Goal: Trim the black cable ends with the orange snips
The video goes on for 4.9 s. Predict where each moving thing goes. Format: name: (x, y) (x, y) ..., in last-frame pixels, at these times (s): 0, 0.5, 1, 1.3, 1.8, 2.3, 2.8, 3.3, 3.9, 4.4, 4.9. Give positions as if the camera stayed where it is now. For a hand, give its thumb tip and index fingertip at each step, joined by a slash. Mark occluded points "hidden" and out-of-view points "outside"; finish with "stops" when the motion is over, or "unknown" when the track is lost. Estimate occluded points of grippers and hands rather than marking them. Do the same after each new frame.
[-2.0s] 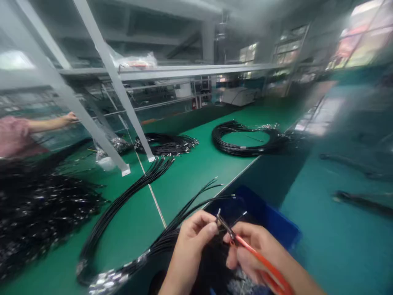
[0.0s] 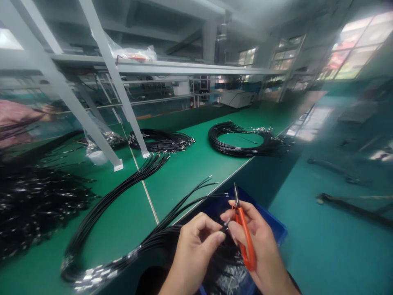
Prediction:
orange-handled snips: (243, 225) (233, 231) (228, 227) (247, 224) (280, 236) (250, 258) (249, 256) (251, 255) (264, 248) (279, 237) (280, 233)
black cable: (223, 229) (216, 226) (209, 226) (217, 224) (231, 223) (222, 219) (221, 217) (223, 220) (236, 237) hidden hidden
black cable: (205, 185) (205, 185) (205, 185) (205, 185) (205, 185) (205, 185) (205, 185) (205, 185) (205, 185) (203, 186) (254, 234)
left hand: (224, 232)/(219, 241) (217, 229)/(217, 238) (211, 230)/(211, 238) (215, 228)/(216, 233) (227, 228)/(229, 231) (220, 223)/(219, 228) (219, 222)/(218, 229) (221, 224)/(220, 230) (233, 246)/(237, 250) (184, 202)/(187, 205) (248, 229)/(252, 234)
right hand: (229, 219)/(232, 203) (219, 230)/(223, 208) (218, 227)/(217, 207) (237, 219)/(233, 206) (267, 227)/(261, 211) (246, 256)/(229, 249) (234, 260)/(231, 253) (247, 245)/(231, 247) (249, 244)/(240, 239) (264, 222)/(256, 215) (263, 219)/(262, 211)

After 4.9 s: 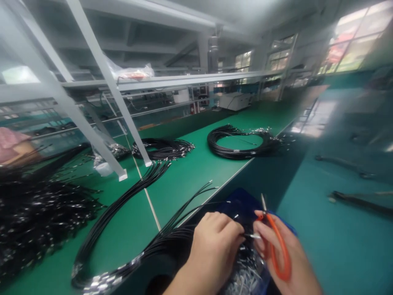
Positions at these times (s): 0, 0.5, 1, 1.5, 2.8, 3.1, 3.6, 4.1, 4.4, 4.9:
orange-handled snips: (274, 234) (260, 241) (250, 244) (242, 245) (242, 241) (231, 242) (237, 260) (233, 260) (234, 261) (240, 264)
black cable: (247, 235) (237, 237) (231, 238) (222, 237) (219, 231) (218, 232) (207, 218) (214, 222) stops
left hand: (240, 231)/(245, 235) (237, 243)/(234, 249) (234, 240)/(230, 244) (220, 230)/(221, 241) (219, 236)/(216, 245) (222, 239)/(220, 246) (209, 223)/(211, 224) (215, 227)/(217, 230) (216, 227)/(219, 230) (215, 225)/(217, 227)
right hand: (256, 221)/(257, 212) (243, 230)/(248, 216) (234, 230)/(239, 222) (225, 234)/(230, 221) (225, 227)/(236, 214) (222, 233)/(225, 220) (218, 258)/(222, 241) (213, 251)/(213, 248) (212, 251)/(215, 246) (220, 259)/(221, 258)

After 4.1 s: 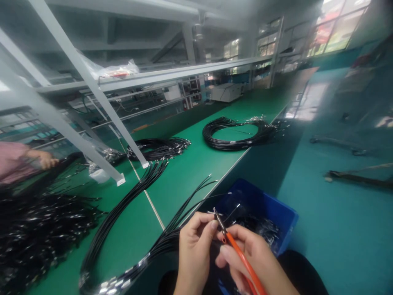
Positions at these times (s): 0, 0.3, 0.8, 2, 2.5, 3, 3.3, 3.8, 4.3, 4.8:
orange-handled snips: (238, 252) (239, 252) (245, 255) (260, 232) (258, 233) (250, 234) (240, 237) (249, 249) (245, 246) (243, 245)
black cable: (216, 216) (217, 216) (216, 216) (237, 224) (234, 223) (231, 222) (230, 223) (215, 217) stops
left hand: (218, 221)/(219, 224) (219, 221)/(222, 224) (217, 219)/(219, 221) (233, 228)/(237, 233) (231, 227)/(234, 236) (230, 225)/(232, 237) (227, 226)/(229, 235) (215, 221)/(218, 225) stops
right hand: (217, 245)/(218, 242) (216, 245)/(219, 240) (225, 252)/(227, 251) (242, 218)/(247, 206) (236, 220)/(244, 210) (235, 221)/(242, 211) (237, 229)/(235, 219) (242, 253)/(230, 246) (233, 241)/(226, 241) (227, 243)/(227, 245)

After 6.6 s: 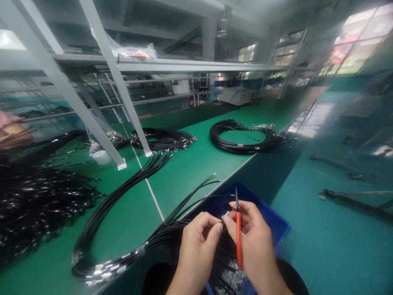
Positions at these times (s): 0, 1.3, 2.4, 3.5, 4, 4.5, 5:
orange-handled snips: (239, 228) (243, 254) (257, 250) (303, 226) (300, 228) (271, 228) (262, 227)
black cable: (222, 220) (211, 218) (215, 217) hidden hidden hidden hidden
black cable: (220, 195) (220, 195) (220, 195) (228, 192) (248, 210) (246, 231) (241, 226)
left hand: (222, 223)/(223, 233) (210, 220)/(213, 230) (215, 220)/(216, 228) (223, 198)/(224, 196) (241, 211)/(244, 213) (242, 233)/(241, 243) (240, 230)/(239, 240)
right hand: (224, 216)/(231, 207) (232, 260)/(221, 251) (240, 257)/(232, 245) (283, 212)/(278, 204) (277, 217)/(278, 208) (253, 213)/(259, 205) (245, 215)/(251, 205)

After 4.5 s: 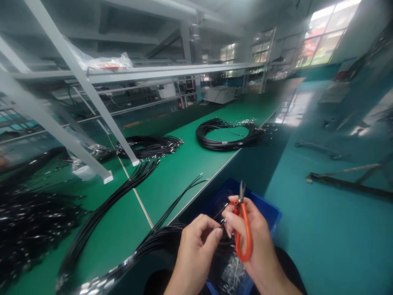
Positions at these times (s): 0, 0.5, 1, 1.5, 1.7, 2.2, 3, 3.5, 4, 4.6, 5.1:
orange-handled snips: (244, 220) (238, 220) (229, 225) (229, 223) (227, 223) (226, 223) (219, 227) (223, 243) (223, 245) (231, 243) (227, 243)
black cable: (222, 226) (219, 223) (216, 219) (211, 219) (206, 218) (209, 221) (207, 218) (199, 212) (204, 213) (205, 210) (209, 213)
left hand: (221, 229)/(220, 239) (220, 227)/(219, 236) (215, 219)/(215, 224) (211, 217)/(209, 222) (201, 216)/(202, 219) (207, 227)/(210, 226) (208, 222)/(206, 228) (200, 216)/(202, 217) (206, 218)/(206, 218) (206, 214)/(207, 214) (209, 216)/(210, 220)
right hand: (227, 208)/(234, 200) (222, 212)/(229, 201) (214, 217)/(220, 207) (216, 216)/(218, 207) (217, 214)/(219, 206) (214, 213)/(215, 206) (214, 218)/(215, 205) (214, 233)/(218, 215) (203, 239)/(208, 237) (214, 235)/(216, 240) (211, 232)/(212, 237)

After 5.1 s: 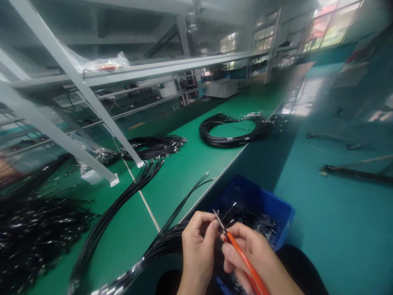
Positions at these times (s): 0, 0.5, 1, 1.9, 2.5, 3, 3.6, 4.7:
orange-handled snips: (239, 252) (247, 247) (237, 230) (270, 219) (263, 220) (265, 234) (253, 229) (244, 228)
black cable: (201, 179) (201, 179) (201, 179) (201, 179) (211, 188) (233, 222) (232, 225) (226, 226)
left hand: (218, 221)/(219, 225) (219, 219)/(221, 222) (219, 227)/(222, 233) (213, 211)/(216, 213) (202, 195)/(204, 191) (230, 227)/(234, 232) (232, 231)/(236, 241) (226, 229)/(225, 238)
right hand: (220, 240)/(222, 243) (228, 241)/(235, 227) (222, 217)/(230, 209) (251, 208)/(258, 197) (247, 206)/(252, 196) (243, 220)/(251, 206) (235, 219)/(245, 206) (225, 217)/(234, 207)

